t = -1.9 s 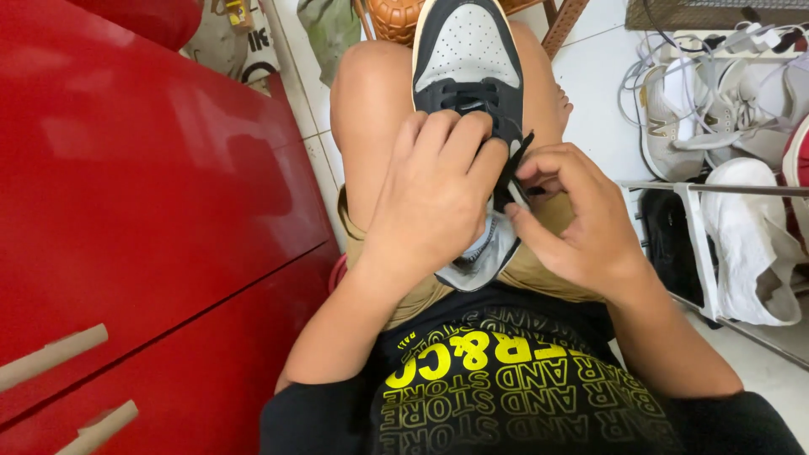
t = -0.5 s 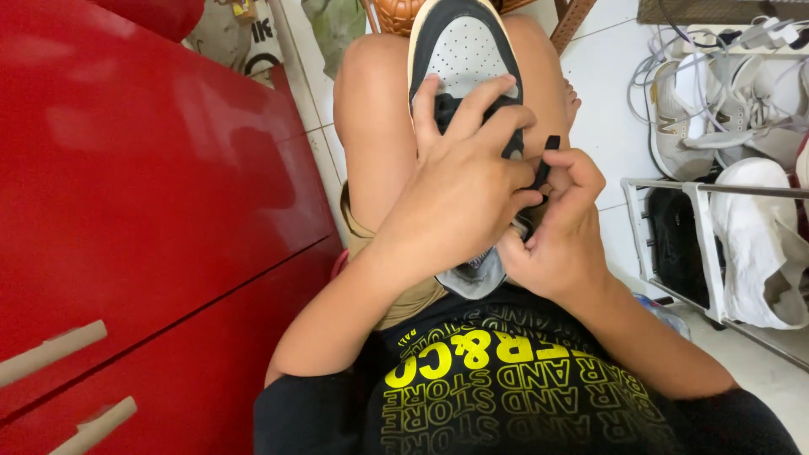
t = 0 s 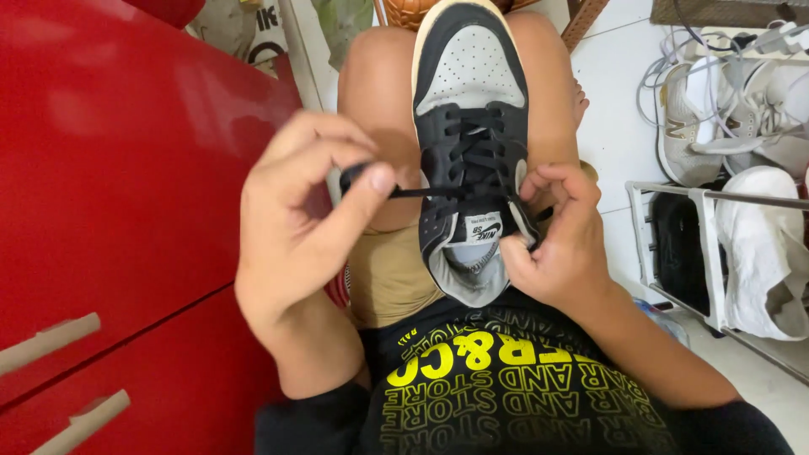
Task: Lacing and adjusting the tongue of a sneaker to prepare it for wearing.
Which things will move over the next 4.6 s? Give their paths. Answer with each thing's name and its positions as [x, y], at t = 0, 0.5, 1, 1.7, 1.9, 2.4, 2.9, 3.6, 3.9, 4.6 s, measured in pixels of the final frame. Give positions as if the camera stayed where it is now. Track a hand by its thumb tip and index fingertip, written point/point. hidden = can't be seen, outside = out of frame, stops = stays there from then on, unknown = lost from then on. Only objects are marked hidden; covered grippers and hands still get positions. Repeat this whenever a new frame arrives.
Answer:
left hand: [387, 170]/[388, 176] [467, 216]/[448, 169] [441, 190]/[441, 178] [447, 177]/[451, 190] [443, 170]/[436, 195] [443, 186]/[435, 208] [467, 221]/[420, 212] [466, 238]/[425, 222] [459, 230]/[425, 208] [452, 229]/[442, 196]
right hand: [529, 231]/[545, 175] [508, 201]/[498, 173] [478, 208]/[470, 208] [519, 215]/[520, 192] [520, 217]/[519, 193] [527, 216]/[521, 198] [471, 218]/[486, 193] [539, 209]/[509, 203] [505, 223]/[519, 213] [494, 219]/[493, 197]

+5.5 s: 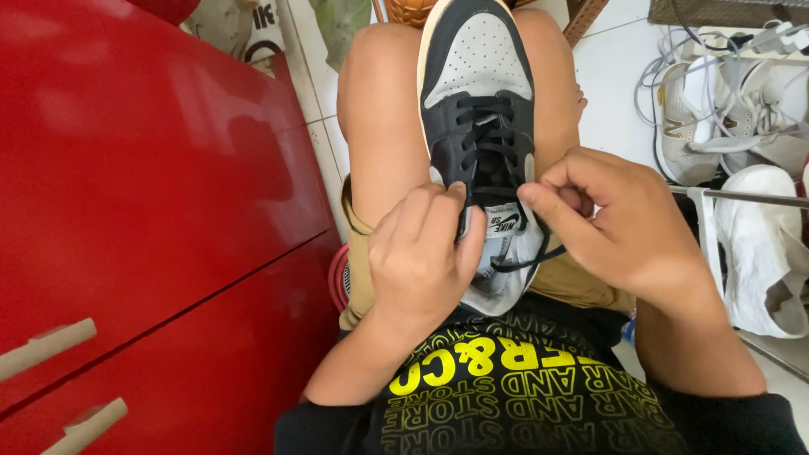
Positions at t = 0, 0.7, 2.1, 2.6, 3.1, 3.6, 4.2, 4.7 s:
black and grey sneaker: [482, 149] [536, 115] [586, 159] [585, 136] [593, 142] [599, 143] [610, 143] [607, 143]
black shoelace: [488, 164] [534, 127] [584, 166] [586, 147] [587, 162] [593, 163] [590, 159] [584, 161]
left hand: [470, 197]/[460, 198] [454, 189]/[456, 188] [530, 208]/[550, 197] [534, 196]/[537, 174] [546, 206]/[541, 190] [521, 215]/[568, 176] [573, 217]/[580, 208] [576, 216]/[567, 227]
right hand: [531, 192]/[549, 212] [606, 213]/[637, 177] [630, 208]/[615, 197] [613, 222]/[635, 175] [634, 226]/[650, 231] [679, 222]/[693, 222] [634, 217]/[644, 211] [667, 203]/[639, 182]

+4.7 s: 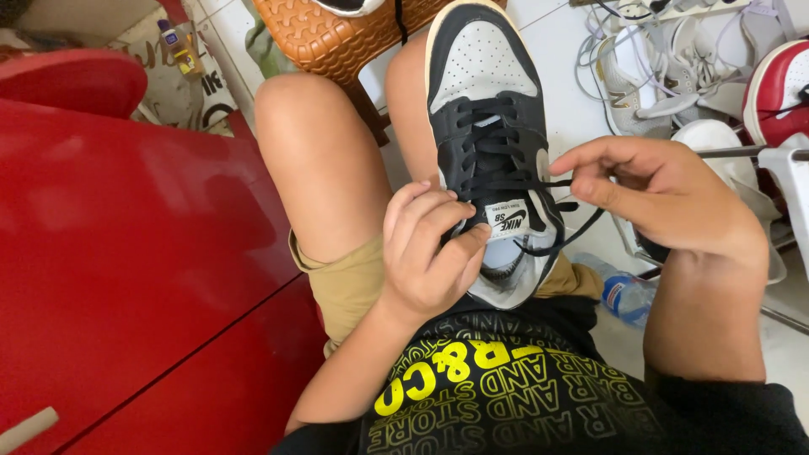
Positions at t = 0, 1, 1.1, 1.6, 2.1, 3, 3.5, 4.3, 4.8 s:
left hand: [482, 222]/[476, 233] [475, 225]/[449, 226] [473, 222]/[454, 225] [496, 222]/[504, 220] [500, 217]/[514, 229] [481, 233]/[467, 246] [510, 222]/[504, 214] [514, 219]/[516, 218] [507, 213]/[511, 215]
right hand: [578, 187]/[552, 171] [546, 201]/[544, 195] [551, 207]/[547, 203] [587, 186]/[582, 204] [723, 165]/[707, 189] [594, 172]/[602, 164] [541, 198]/[564, 211] [546, 204]/[567, 211] [531, 233]/[557, 208]

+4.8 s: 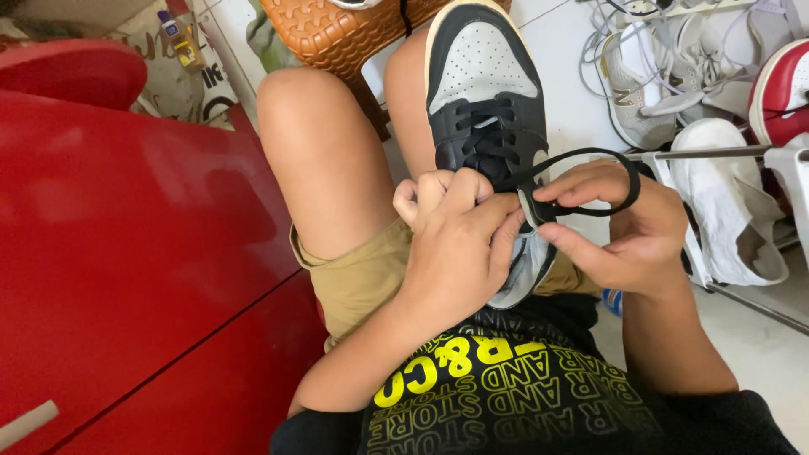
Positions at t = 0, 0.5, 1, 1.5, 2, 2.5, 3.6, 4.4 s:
black shoelace: [501, 154] [501, 154] [499, 162] [496, 171] [495, 159] [491, 161] [492, 167] [498, 171]
left hand: [515, 209]/[519, 211] [519, 211]/[523, 206] [446, 239]/[470, 235] [366, 347]/[393, 302] [473, 222]/[481, 211] [479, 215]/[488, 197] [478, 230]/[487, 224] [479, 252]/[502, 238]
right hand: [539, 229]/[566, 205] [555, 189]/[589, 238] [548, 212]/[577, 208] [548, 217]/[554, 192] [560, 218]/[556, 184] [540, 210]/[521, 203] [539, 216]/[516, 213] [527, 235]/[523, 237]

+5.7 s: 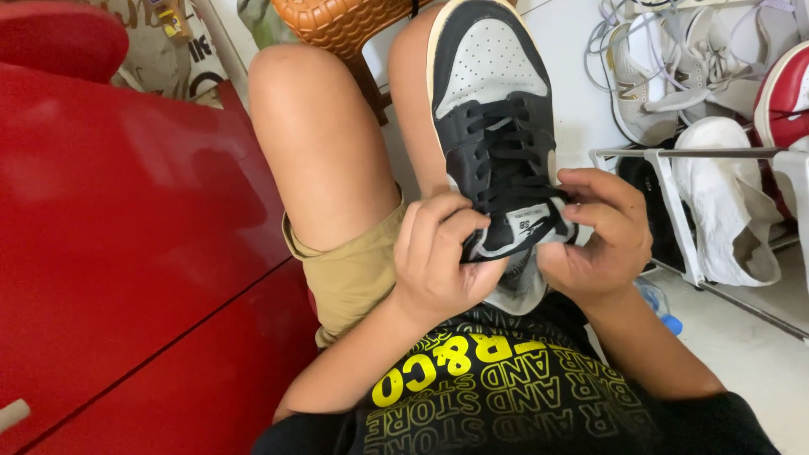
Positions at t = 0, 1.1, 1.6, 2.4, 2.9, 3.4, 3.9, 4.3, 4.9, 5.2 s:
black and grey sneaker: [498, 152] [505, 154] [507, 146] [500, 138] [501, 135] [492, 140] [493, 139] [501, 143] stops
left hand: [497, 221]/[487, 221] [520, 264]/[500, 255] [460, 226]/[445, 222] [453, 218]/[443, 201] [454, 272]/[433, 229] [464, 329]/[438, 308] [457, 348]/[446, 304] [487, 207]/[503, 211] [492, 217]/[481, 220] [489, 219]/[479, 222]
right hand: [558, 200]/[573, 213] [578, 222]/[584, 180] [586, 224]/[610, 188] [603, 197]/[597, 204] [603, 180]/[604, 174] [452, 299]/[461, 292] [492, 337]/[487, 317] [708, 212]/[684, 205] [581, 197]/[583, 200] [558, 210]/[561, 217]

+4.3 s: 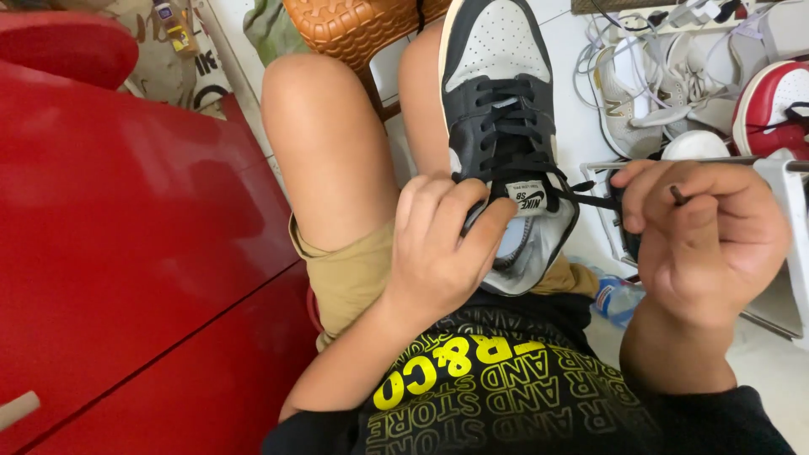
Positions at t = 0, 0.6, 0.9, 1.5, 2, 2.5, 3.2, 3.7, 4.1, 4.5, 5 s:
black shoelace: [513, 149] [511, 145] [508, 144] [505, 144] [500, 142] [496, 139] [496, 132] [490, 132] [490, 137] stops
left hand: [490, 199]/[505, 203] [494, 209]/[484, 214] [492, 211]/[481, 215] [488, 211]/[478, 215] [481, 210]/[477, 214] [489, 219]/[469, 206] [485, 197]/[494, 189] [463, 197]/[480, 197] [470, 201]/[470, 214] [485, 202]/[492, 193] [481, 196]/[483, 201]
right hand: [695, 200]/[673, 197] [577, 191]/[579, 195] [556, 205]/[559, 211] [554, 205]/[548, 211] [544, 200]/[537, 195] [514, 219]/[533, 193] [525, 198]/[527, 180] [511, 205]/[514, 192] [516, 207]/[519, 194] stops

